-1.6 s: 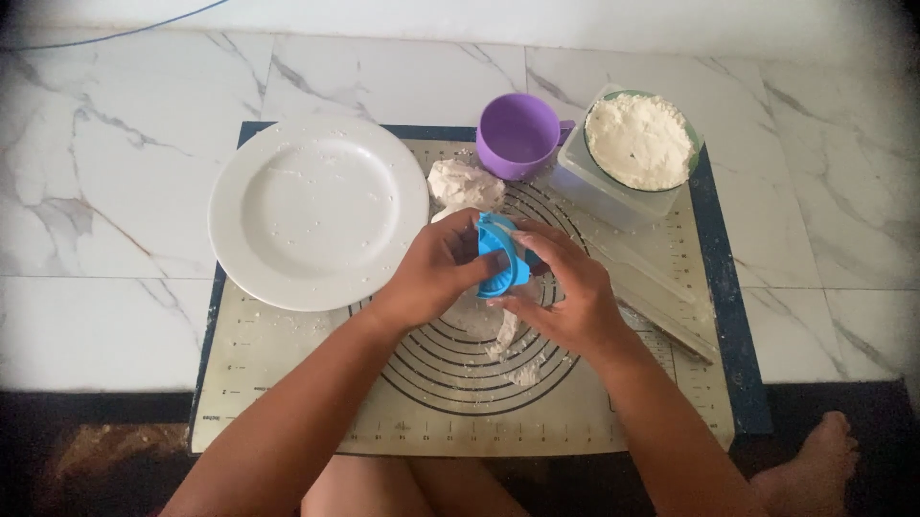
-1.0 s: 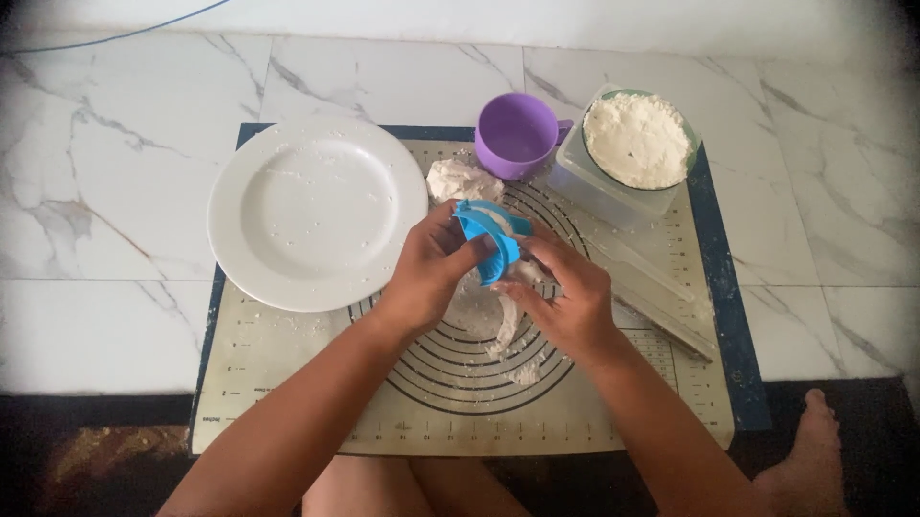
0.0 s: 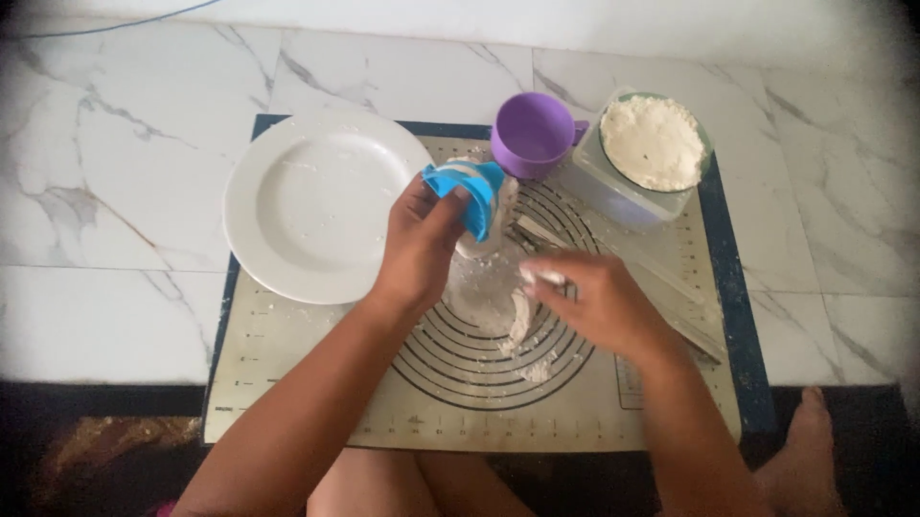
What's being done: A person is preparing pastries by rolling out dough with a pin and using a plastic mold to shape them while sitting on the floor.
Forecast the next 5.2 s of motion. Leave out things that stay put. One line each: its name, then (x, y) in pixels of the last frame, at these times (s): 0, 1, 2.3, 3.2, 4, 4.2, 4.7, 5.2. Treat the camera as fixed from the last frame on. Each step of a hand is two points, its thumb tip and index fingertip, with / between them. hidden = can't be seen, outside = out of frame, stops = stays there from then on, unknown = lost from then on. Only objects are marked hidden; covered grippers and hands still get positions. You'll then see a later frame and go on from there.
blue plastic dumpling mold: (469, 194) (475, 200) (444, 180) (429, 170) (438, 175) (441, 174) (444, 174) (448, 176)
crimped white dumpling: (471, 178) (472, 182) (440, 163) (426, 154) (436, 157) (439, 157) (440, 157) (446, 160)
small lump of dough scraps: (517, 323) (511, 348) (501, 346) (532, 335) (513, 348) (522, 354) (521, 333) (517, 336)
left hand: (464, 188)/(466, 181) (478, 196)/(473, 186) (449, 174)/(445, 163) (433, 164)/(428, 157) (447, 167)/(438, 160) (450, 167)/(440, 160) (451, 168)/(443, 159) (459, 172)/(447, 164)
right hand: (537, 287)/(525, 269) (513, 352)/(511, 332) (469, 340)/(463, 311) (430, 378)/(425, 351) (512, 383)/(492, 325) (503, 362)/(498, 327) (546, 369)/(518, 327) (522, 352)/(507, 312)

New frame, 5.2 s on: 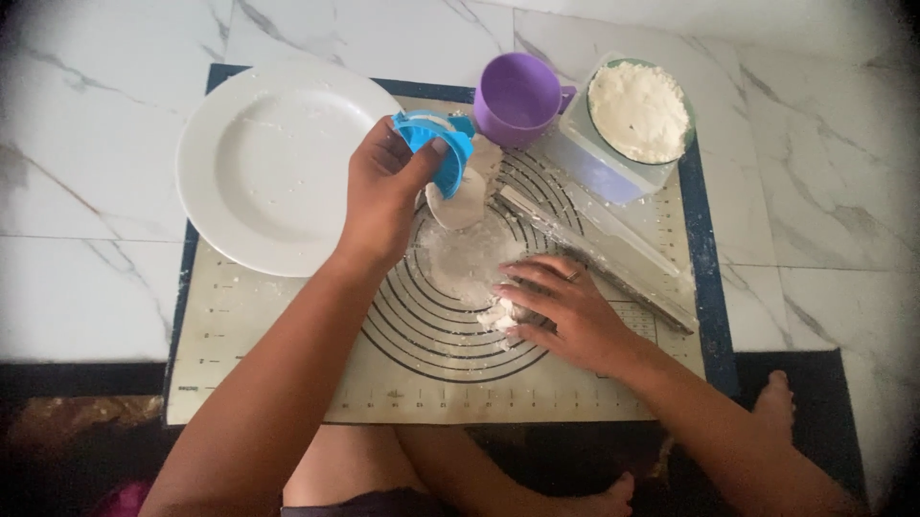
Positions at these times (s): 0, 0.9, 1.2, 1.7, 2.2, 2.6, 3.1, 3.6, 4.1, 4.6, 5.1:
small lump of dough scraps: (502, 314) (506, 295) (495, 299) (502, 310) (508, 320) (513, 329) (522, 299) (531, 267) (539, 304) (522, 307) (533, 278)
right hand: (507, 330)/(492, 290) (498, 326)/(483, 281) (491, 311)/(478, 288) (478, 322)/(460, 308) (496, 349)/(492, 324) (501, 355)/(490, 301) (475, 313)/(480, 299) (522, 261)/(525, 260) (537, 318)/(554, 289) (510, 308)/(537, 296) (512, 272)/(533, 268)

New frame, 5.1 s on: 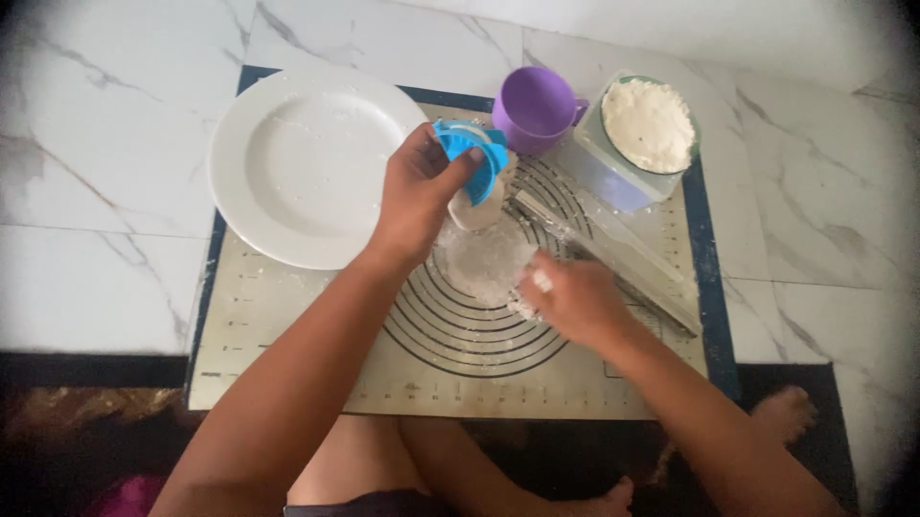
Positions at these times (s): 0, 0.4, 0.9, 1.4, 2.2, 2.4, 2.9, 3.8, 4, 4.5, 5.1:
small lump of dough scraps: (540, 283) (551, 294) (548, 316) (526, 308) (505, 301) (500, 297) (576, 250) (543, 289) (550, 288) (509, 301) (494, 292)
right hand: (522, 277)/(541, 273) (555, 308)/(552, 285) (559, 325)/(543, 292) (534, 322)/(523, 294) (490, 296)/(506, 277) (496, 286)/(502, 281) (561, 243)/(565, 248) (552, 308)/(539, 281) (550, 302)/(546, 277) (512, 304)/(505, 289) (499, 298)/(485, 285)

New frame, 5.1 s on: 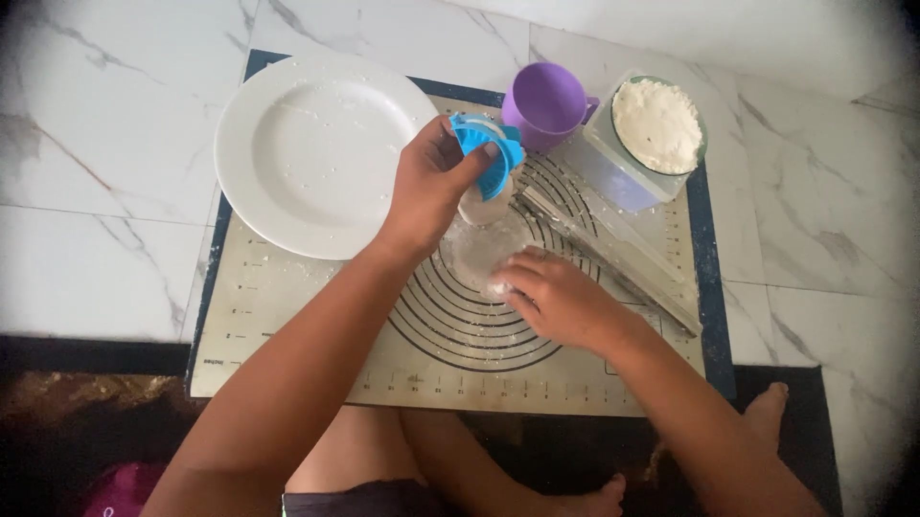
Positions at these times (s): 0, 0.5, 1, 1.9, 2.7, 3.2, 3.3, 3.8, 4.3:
blue plastic dumpling mold: (490, 151) (489, 149) (493, 150) (490, 151) (486, 148) (473, 144) (474, 142) (468, 137) (475, 140)
crimped white dumpling: (490, 134) (488, 131) (493, 133) (489, 134) (486, 130) (470, 124) (471, 122) (467, 117) (476, 123)
small lump of dough scraps: (499, 287) (549, 289) (550, 299) (525, 322) (524, 305) (512, 303) (564, 303) (572, 271) (568, 230)
left hand: (501, 151)/(488, 140) (500, 148)/(485, 140) (505, 152)/(488, 142) (487, 154)/(486, 135) (498, 146)/(482, 136) (489, 136)/(472, 127) (489, 133)/(472, 126) (480, 130)/(465, 121) (488, 134)/(473, 125)
right hand: (504, 293)/(490, 279) (554, 290)/(542, 277) (548, 299)/(552, 292) (524, 336)/(525, 315) (519, 311)/(523, 299) (521, 299)/(506, 290) (583, 281)/(561, 273) (592, 196)/(569, 241) (575, 171)/(577, 228)

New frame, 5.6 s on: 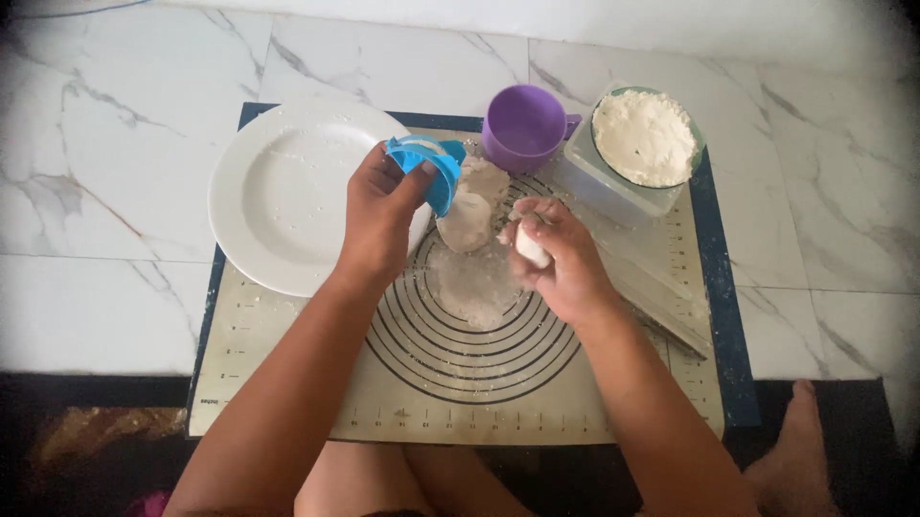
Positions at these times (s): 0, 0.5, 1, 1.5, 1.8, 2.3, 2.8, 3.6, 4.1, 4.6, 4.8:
blue plastic dumpling mold: (428, 169) (421, 168) (463, 224) (506, 223) (514, 225) (500, 218) (509, 218) (518, 230) (517, 223) stops
crimped white dumpling: (430, 154) (427, 153) (470, 220) (516, 221) (520, 223) (518, 227) (533, 213) (540, 221) (545, 215) (548, 206) (544, 203)
small lump of dough scraps: (532, 246) (516, 261) (505, 281) (514, 283) stops
left hand: (432, 164)/(428, 153) (412, 159)/(417, 154) (455, 231)/(469, 211) (496, 250)/(488, 204) (522, 271)/(498, 237) (471, 219)/(472, 220) (509, 246)/(499, 233) (517, 272)/(508, 249) stops
right hand: (529, 226)/(520, 219) (493, 243)/(493, 274) (509, 254)/(513, 248) (516, 251)/(517, 233) (517, 248)/(524, 232) (542, 229)/(532, 210) (520, 228)/(541, 187) (524, 225)/(538, 198) (532, 223)/(545, 196) (522, 228)/(550, 186) (515, 229)/(545, 180)

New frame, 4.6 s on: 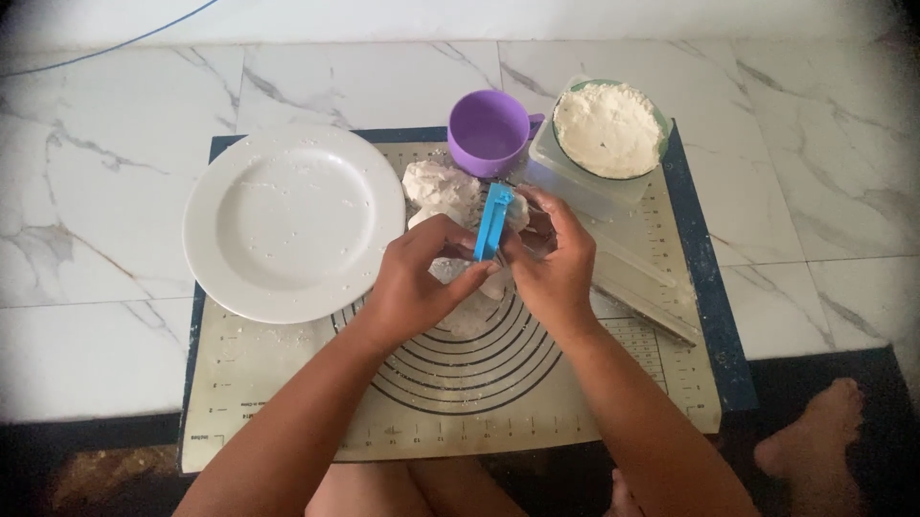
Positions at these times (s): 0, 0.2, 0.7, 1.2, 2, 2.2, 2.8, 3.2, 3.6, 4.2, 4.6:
blue plastic dumpling mold: (492, 223) (490, 224) (496, 232) (489, 220) (339, 145) (278, 135) (229, 124) (226, 124) (227, 124) (247, 127) (256, 123)
crimped white dumpling: (516, 211) (512, 208) (520, 222) (525, 216) (524, 221) (542, 236) (392, 175) (343, 136) (346, 133) (331, 140) (331, 140)
small smooth dough ball: hidden hidden hidden hidden (446, 235) (446, 235) (446, 235) (446, 235) (446, 235) (445, 239) (484, 185)
left hand: (493, 269)/(476, 246) (494, 273)/(477, 252) (493, 282)/(482, 258) (487, 264)/(473, 243) (321, 151)/(326, 161) (252, 143)/(263, 156) (191, 128)/(218, 136) (200, 129)/(221, 142) (201, 130)/(223, 141) (220, 132)/(235, 145) (221, 128)/(239, 141)
right hand: (497, 234)/(519, 190) (490, 235)/(514, 184) (490, 239)/(508, 196) (504, 231)/(515, 190) (544, 227)/(527, 191) (547, 234)/(539, 213) (399, 180)/(400, 149) (354, 136)/(350, 113) (364, 125)/(353, 100) (451, 267)/(439, 220) (484, 201)/(479, 160)

